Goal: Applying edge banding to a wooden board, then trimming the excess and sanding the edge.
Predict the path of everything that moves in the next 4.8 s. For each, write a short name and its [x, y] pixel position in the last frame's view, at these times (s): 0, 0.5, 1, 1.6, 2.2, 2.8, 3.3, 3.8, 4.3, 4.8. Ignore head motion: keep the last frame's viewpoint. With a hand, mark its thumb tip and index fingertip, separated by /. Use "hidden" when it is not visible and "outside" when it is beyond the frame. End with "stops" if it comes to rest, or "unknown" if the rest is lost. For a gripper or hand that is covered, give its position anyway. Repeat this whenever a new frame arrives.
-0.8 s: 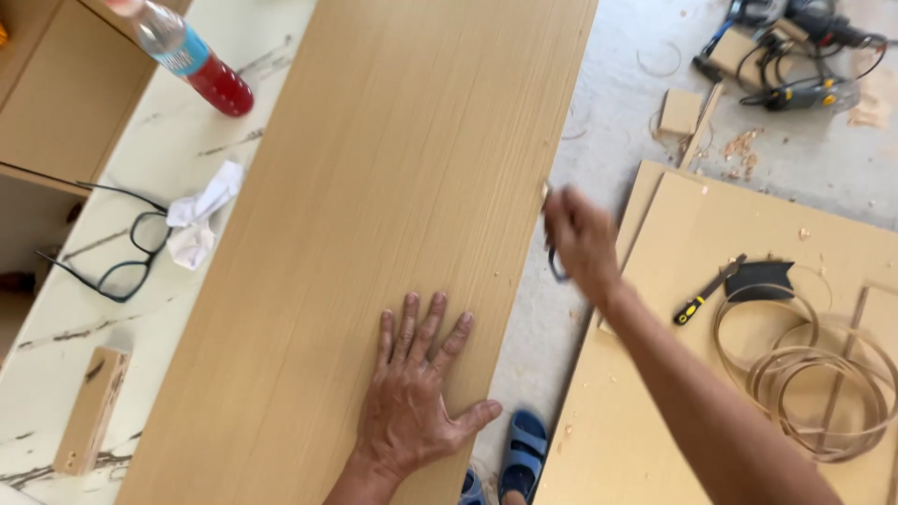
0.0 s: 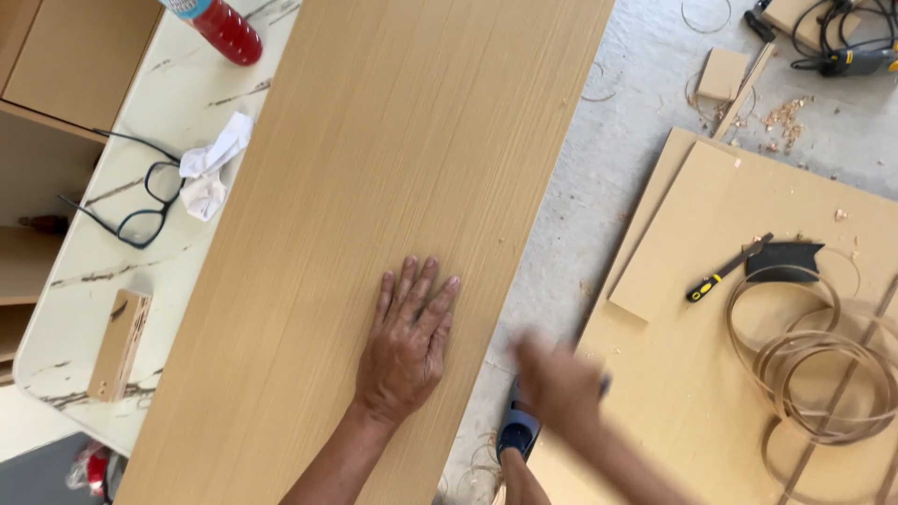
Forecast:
blue-handled scissors: [558, 376] [542, 404] outside outside outside outside outside outside outside outside
left hand: [449, 318]/[455, 275] [443, 319]/[445, 278] [481, 371]/[453, 285] outside/[374, 477] outside/[372, 481] outside/[359, 476] outside/[362, 474] outside/[363, 480] outside outside
right hand: [526, 344]/[521, 350] [511, 360]/[509, 361] outside outside outside outside outside outside outside outside

